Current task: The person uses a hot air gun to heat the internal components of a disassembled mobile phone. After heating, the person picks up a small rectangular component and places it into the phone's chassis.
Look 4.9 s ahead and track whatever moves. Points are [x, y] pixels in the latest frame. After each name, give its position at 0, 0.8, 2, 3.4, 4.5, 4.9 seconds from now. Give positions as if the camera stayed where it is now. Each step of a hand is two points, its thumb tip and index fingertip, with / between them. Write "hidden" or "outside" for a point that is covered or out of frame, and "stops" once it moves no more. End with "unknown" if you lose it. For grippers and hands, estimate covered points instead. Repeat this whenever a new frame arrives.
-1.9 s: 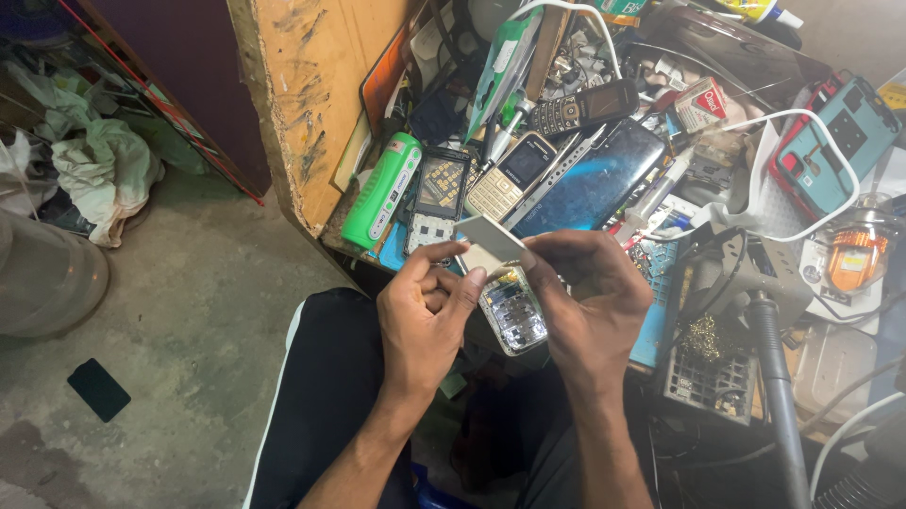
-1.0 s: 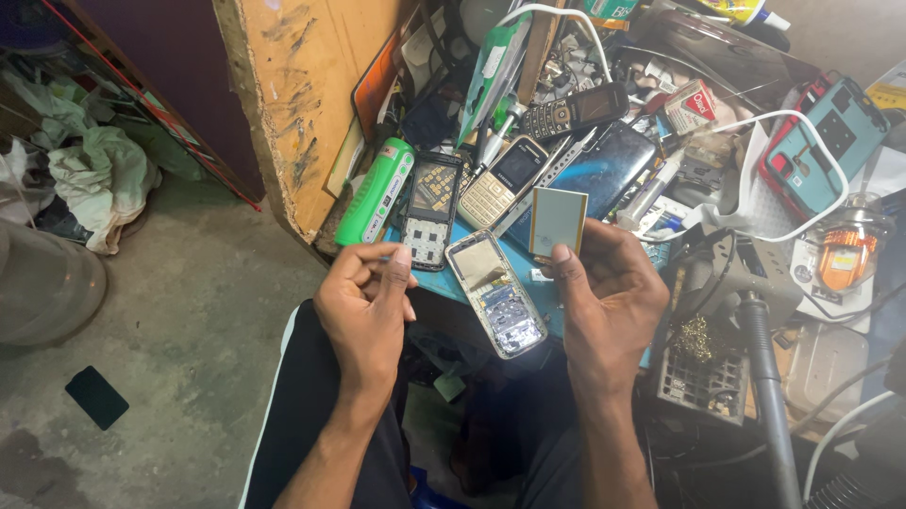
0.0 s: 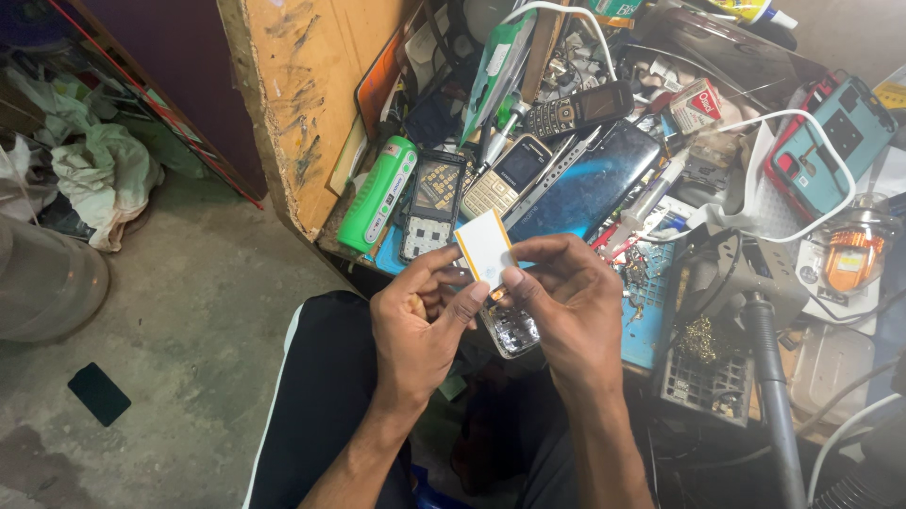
small rectangular LCD screen with white back: [484, 249] [499, 256] [522, 248] [504, 256] [505, 253] [511, 253]
left hand: [484, 285]/[469, 247] [510, 306]/[491, 243] [485, 297]/[487, 283] [483, 288]/[479, 270] [469, 282]/[472, 268] [416, 264]/[396, 245]
right hand: [506, 269]/[516, 251] [506, 272]/[503, 254] [540, 251]/[540, 239] [522, 254]/[534, 221] [525, 255]/[536, 221] [530, 255]/[540, 223]

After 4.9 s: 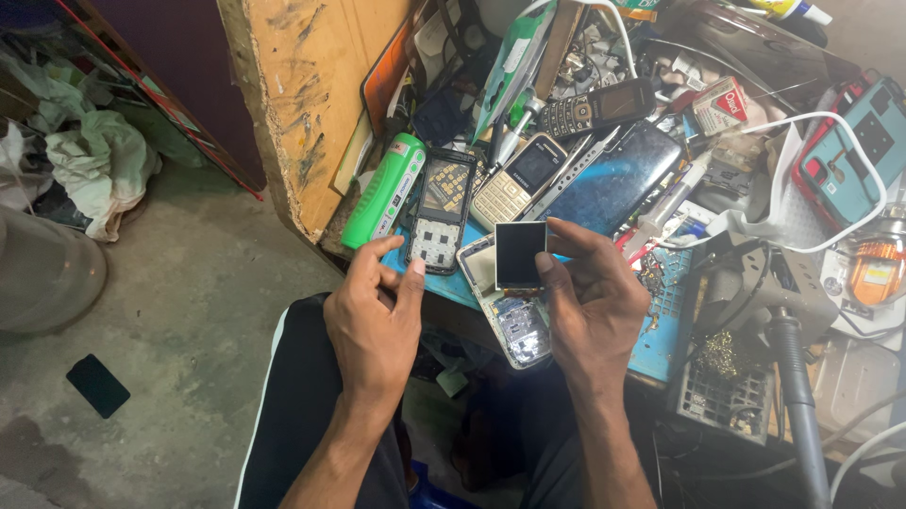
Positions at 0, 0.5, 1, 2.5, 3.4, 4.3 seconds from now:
small rectangular LCD screen with white back: [521, 254] [524, 253] [515, 268] [553, 273] [530, 277] [505, 292]
white phone chassis with exposed circuit board: [508, 303] [508, 303] [508, 303] [500, 298] [487, 314] [476, 309]
left hand: [422, 263]/[402, 243] [459, 272]/[451, 251] [497, 292]/[493, 277] [494, 319]/[461, 273] [470, 315]/[478, 270] [482, 310]/[471, 267]
right hand: [541, 257]/[552, 223] [541, 253]/[554, 223] [529, 267]/[533, 246] [552, 269]/[558, 243] [530, 282]/[540, 242] [507, 299]/[516, 266]

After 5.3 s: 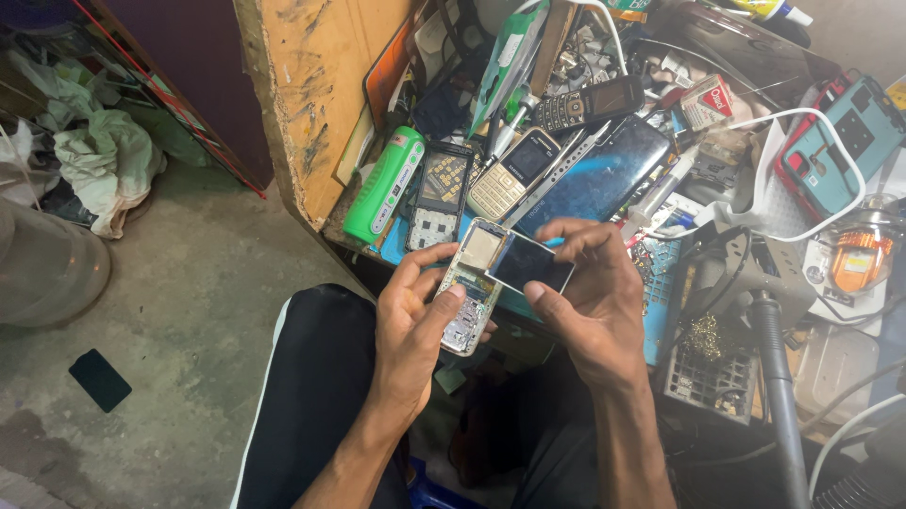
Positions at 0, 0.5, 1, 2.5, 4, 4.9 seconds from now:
small rectangular LCD screen with white back: [531, 264] [508, 283] [479, 295] [466, 292] [481, 296] [550, 295]
white phone chassis with exposed circuit board: [471, 287] [470, 276] [460, 261] [452, 252] [452, 260] [487, 251]
left hand: [464, 285]/[460, 247] [458, 287]/[451, 244] [444, 283]/[432, 224] [438, 286]/[416, 216] [420, 266]/[429, 230] [505, 277]/[488, 226]
right hand: [531, 288]/[564, 263] [531, 303]/[524, 282] [493, 325]/[476, 301] [466, 337]/[459, 299] [501, 325]/[494, 302] [568, 288]/[559, 285]

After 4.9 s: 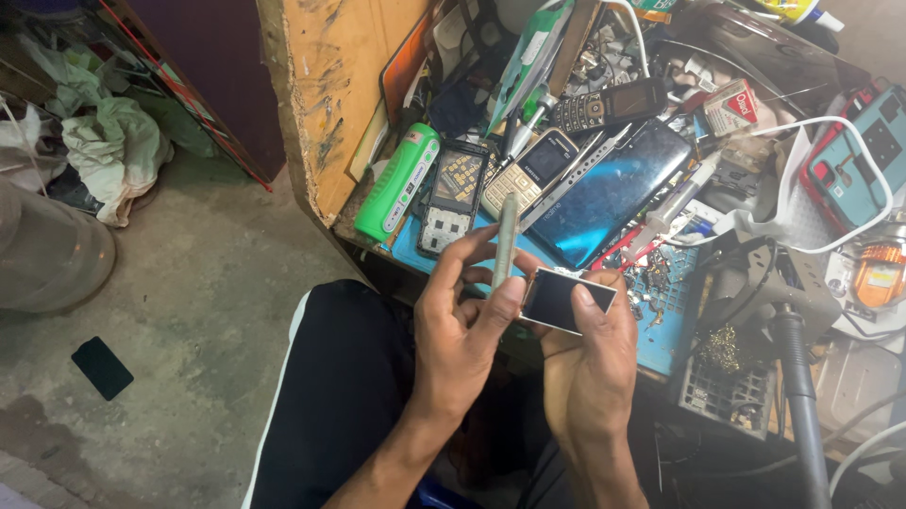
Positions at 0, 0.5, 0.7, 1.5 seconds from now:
small rectangular LCD screen with white back: [566, 301] [587, 299] [581, 299] [537, 299]
white phone chassis with exposed circuit board: [505, 254] [528, 260] [519, 252] [505, 267]
left hand: [524, 282]/[506, 229] [558, 290]/[500, 234] [523, 270]/[527, 243] [487, 270]/[507, 248]
right hand: [586, 295]/[576, 291] [609, 289]/[590, 267] [596, 292]/[591, 285] [534, 308]/[545, 303]

